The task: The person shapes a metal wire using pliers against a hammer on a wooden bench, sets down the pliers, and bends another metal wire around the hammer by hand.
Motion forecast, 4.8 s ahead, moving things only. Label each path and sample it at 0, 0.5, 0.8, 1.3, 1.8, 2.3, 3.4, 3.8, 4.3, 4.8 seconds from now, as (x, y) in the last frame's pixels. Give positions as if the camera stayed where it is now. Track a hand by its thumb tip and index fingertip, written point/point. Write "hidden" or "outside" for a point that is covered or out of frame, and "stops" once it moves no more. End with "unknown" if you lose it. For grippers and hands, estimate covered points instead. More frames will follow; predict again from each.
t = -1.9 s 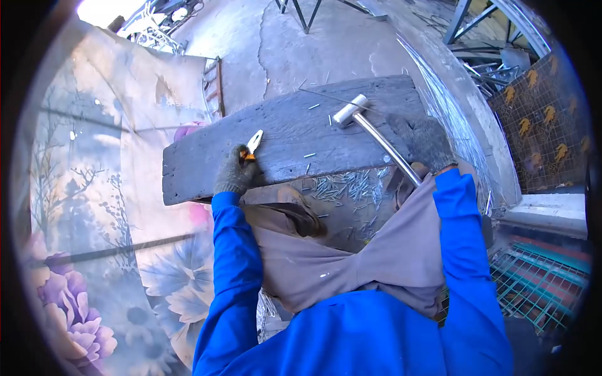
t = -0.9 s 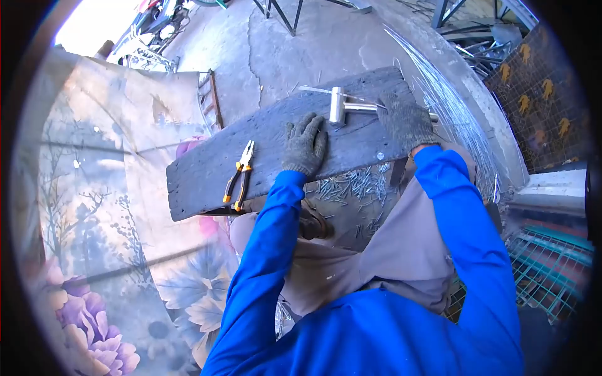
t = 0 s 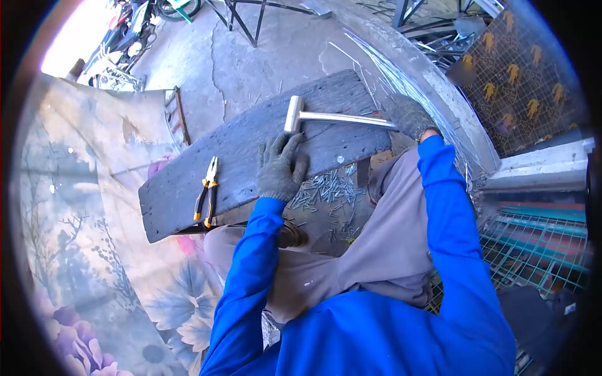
long thin metal wire: (362, 70) (337, 89) (345, 81) (343, 109) (343, 119) (346, 119) (300, 172) (304, 195) (246, 190) (249, 196)
left hand: (306, 158)/(296, 136) (308, 160)/(297, 141) (310, 161)/(300, 142) (309, 164)/(303, 150) (280, 171)/(278, 165) (299, 186)/(281, 165) (265, 182)/(301, 181) (288, 249)/(298, 240) (254, 274)/(260, 267) (248, 283)/(247, 277)
right hand: (385, 114)/(386, 109) (371, 120)/(367, 110) (384, 116)/(378, 112) (382, 135)/(376, 124) (382, 138)/(380, 127) (384, 134)/(380, 121) (327, 161)/(326, 148) (306, 172)/(297, 160) (330, 137)/(332, 118) (327, 132)/(324, 114)

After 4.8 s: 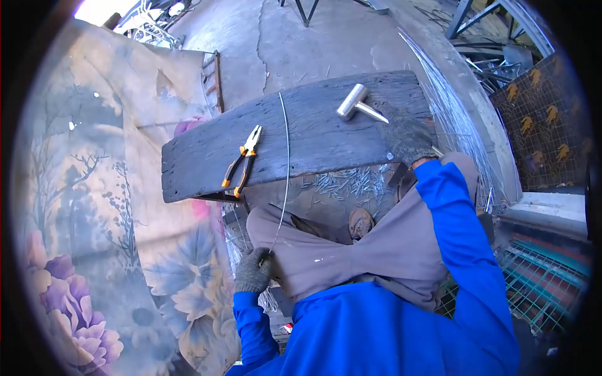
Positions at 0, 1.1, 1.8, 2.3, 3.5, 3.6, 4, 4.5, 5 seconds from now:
silver metal hammer: (370, 111) (372, 107) (378, 100) (349, 117) (340, 130) (342, 125) (339, 132) (335, 141) (348, 110)
long thin metal wire: (288, 171) (308, 153) (312, 156) (310, 162) (313, 159) stops
left hand: (269, 261)/(267, 254) (288, 216)/(290, 210) (292, 214)/(288, 207) stops
right hand: (383, 124)/(383, 107) (380, 124)/(390, 113) (381, 124)/(382, 126) (348, 138)/(359, 134) (336, 151)/(348, 138) (341, 145)/(353, 139) (338, 153)/(350, 143) (337, 167)/(344, 153) (346, 127)/(356, 115)

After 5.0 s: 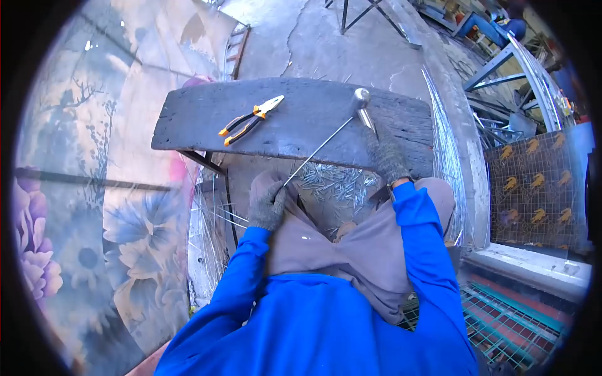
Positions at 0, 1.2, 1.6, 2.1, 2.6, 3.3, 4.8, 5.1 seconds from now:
silver metal hammer: (365, 116) (366, 117) (356, 123) (371, 115) (361, 122) (364, 122) (353, 135) (350, 137)
long thin metal wire: (320, 148) (320, 148) (317, 149) (330, 138) (341, 132) (338, 129) (346, 128) (345, 127)
left hand: (283, 192)/(279, 183) (284, 193)/(282, 184) (283, 190)/(281, 180) (299, 175)/(296, 172) (301, 171)/(300, 168) (302, 168)/(301, 163) (311, 167)/(306, 162) (311, 166)/(306, 161)
right hand: (364, 127)/(373, 121) (368, 129)/(377, 124) (357, 136)/(370, 127) (367, 136)/(377, 122) (361, 138)/(369, 130) (362, 139)/(372, 131) (354, 151)/(365, 138) (354, 150)/(365, 134)

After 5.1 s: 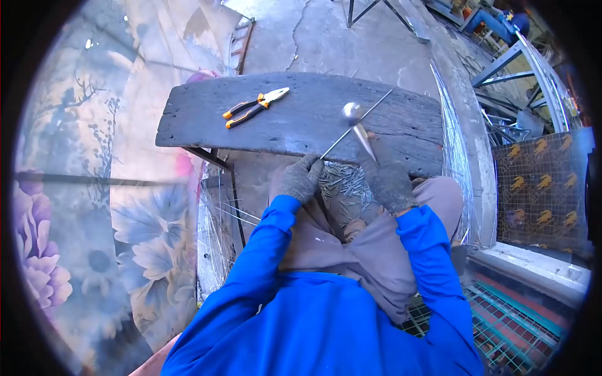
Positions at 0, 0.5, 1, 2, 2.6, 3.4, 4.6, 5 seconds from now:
silver metal hammer: (361, 136) (358, 140) (390, 119) (384, 126) (379, 127) (385, 136) (395, 142) (394, 139)
long thin metal wire: (356, 124) (357, 122) (363, 126) (354, 138) (359, 129) (374, 135) stops
left hand: (321, 164)/(316, 159) (321, 166)/(315, 160) (326, 171)/(319, 167) (303, 196)/(300, 191) (309, 180)/(307, 174) (319, 175)/(316, 170) (326, 176)/(323, 171) (327, 174)/(324, 171)
right hand: (366, 150)/(376, 133) (364, 157)/(372, 136) (387, 140)/(399, 121) (386, 146)/(391, 130) (382, 139)/(380, 135) (388, 148)/(385, 147) (394, 161)/(396, 152) (393, 160)/(393, 150)

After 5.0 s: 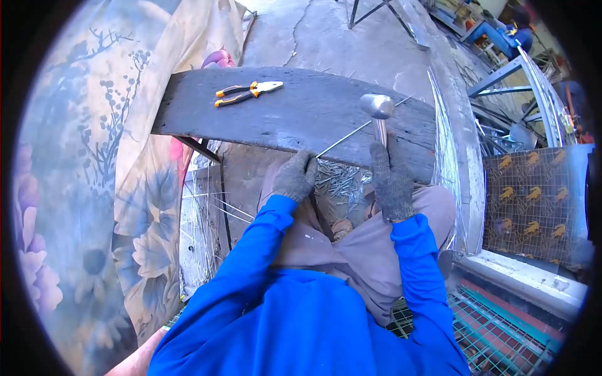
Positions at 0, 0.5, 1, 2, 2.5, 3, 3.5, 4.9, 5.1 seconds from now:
silver metal hammer: (380, 129) (378, 125) (362, 128) (374, 122) (363, 133) (362, 139) (377, 120) (361, 132) (363, 130)
long thin metal wire: (363, 126) (359, 122) (360, 120) (363, 120) (366, 117) (352, 129) (351, 125) (366, 115) (366, 113)
left hand: (315, 162)/(311, 159) (312, 156)/(309, 152) (312, 156)/(308, 153) (316, 157)/(312, 154) (318, 157)/(313, 154) (287, 181)/(286, 176) (285, 175)/(285, 171) (317, 160)/(314, 158) (318, 158)/(315, 157)
right hand: (378, 147)/(379, 140) (371, 143)/(378, 136) (358, 145)/(367, 131) (370, 137)/(383, 123) (364, 152)/(370, 139) (361, 150)/(362, 151) (379, 127)/(377, 127) (363, 146)/(362, 148) (363, 144)/(363, 148)

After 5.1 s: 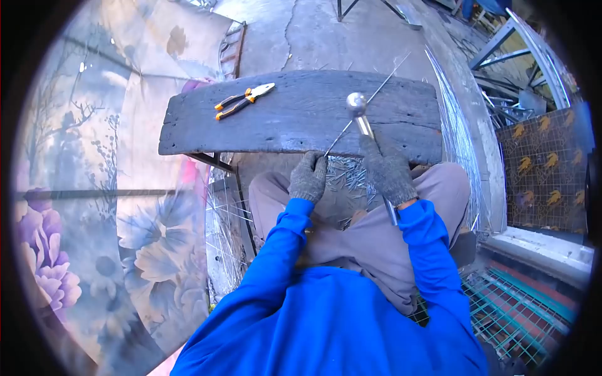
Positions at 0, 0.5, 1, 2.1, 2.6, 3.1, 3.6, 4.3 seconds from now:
silver metal hammer: (363, 125) (360, 130) (357, 131) (363, 118) (369, 114) (368, 111) (379, 102) (373, 96)
right hand: (365, 140)/(366, 144) (359, 144)/(363, 135) (355, 145)/(361, 140) (359, 139)/(366, 130) (364, 139)/(372, 128) (364, 131)/(374, 119) (371, 128)/(381, 113) (369, 109)/(381, 98)

